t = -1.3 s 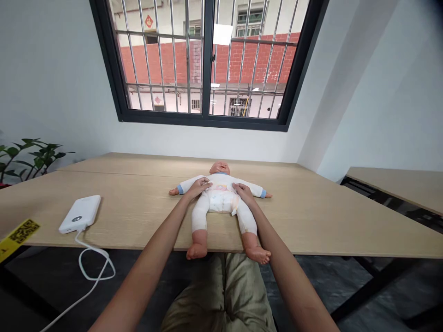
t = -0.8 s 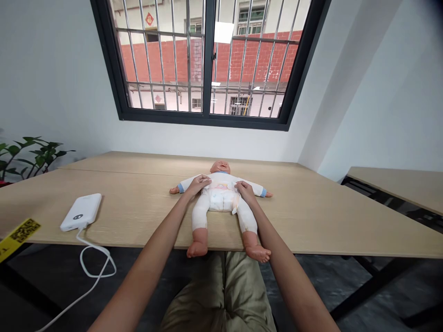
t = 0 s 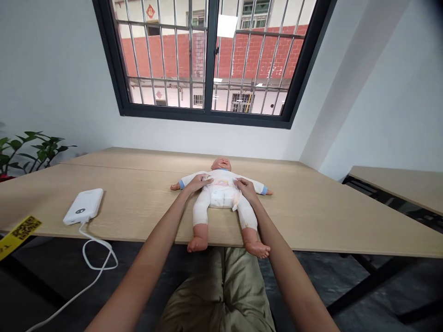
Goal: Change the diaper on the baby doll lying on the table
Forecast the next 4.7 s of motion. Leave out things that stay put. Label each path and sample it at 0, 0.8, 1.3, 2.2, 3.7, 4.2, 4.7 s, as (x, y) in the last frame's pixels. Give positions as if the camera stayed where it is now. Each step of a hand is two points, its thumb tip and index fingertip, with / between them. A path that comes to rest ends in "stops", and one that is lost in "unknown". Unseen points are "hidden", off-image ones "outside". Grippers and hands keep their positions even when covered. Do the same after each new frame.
left hand: (214, 180)/(213, 179) (213, 179)/(211, 180) (211, 178)/(207, 179) (210, 181)/(202, 185) (206, 174)/(205, 184) (203, 172)/(207, 180) unknown
right hand: (234, 181)/(233, 181) (237, 182)/(234, 182) (237, 182)/(237, 184) (237, 179)/(238, 178) (242, 179)/(241, 185) (241, 178)/(242, 177) (239, 176)/(236, 182)

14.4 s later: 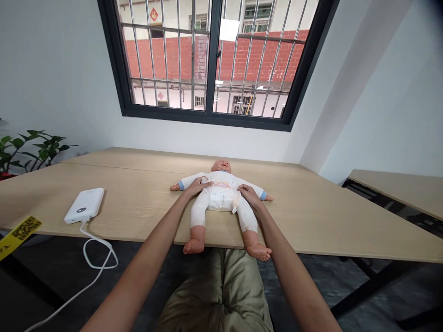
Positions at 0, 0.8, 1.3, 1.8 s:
left hand: (214, 184)/(209, 184) (207, 177)/(205, 181) (214, 185)/(211, 181) (216, 186)/(216, 185)
right hand: (240, 189)/(238, 191) (240, 186)/(241, 188) (233, 186)/(235, 186) (232, 187)/(230, 186)

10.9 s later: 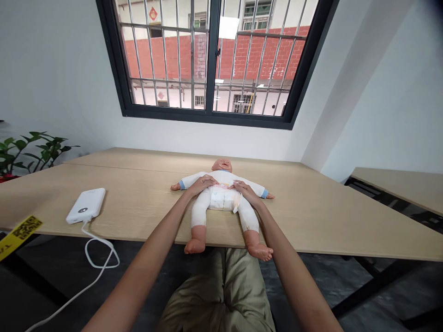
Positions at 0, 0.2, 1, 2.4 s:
right hand: (233, 183)/(229, 188) (233, 183)/(228, 187) (234, 182)/(229, 190) (235, 182)/(233, 180)

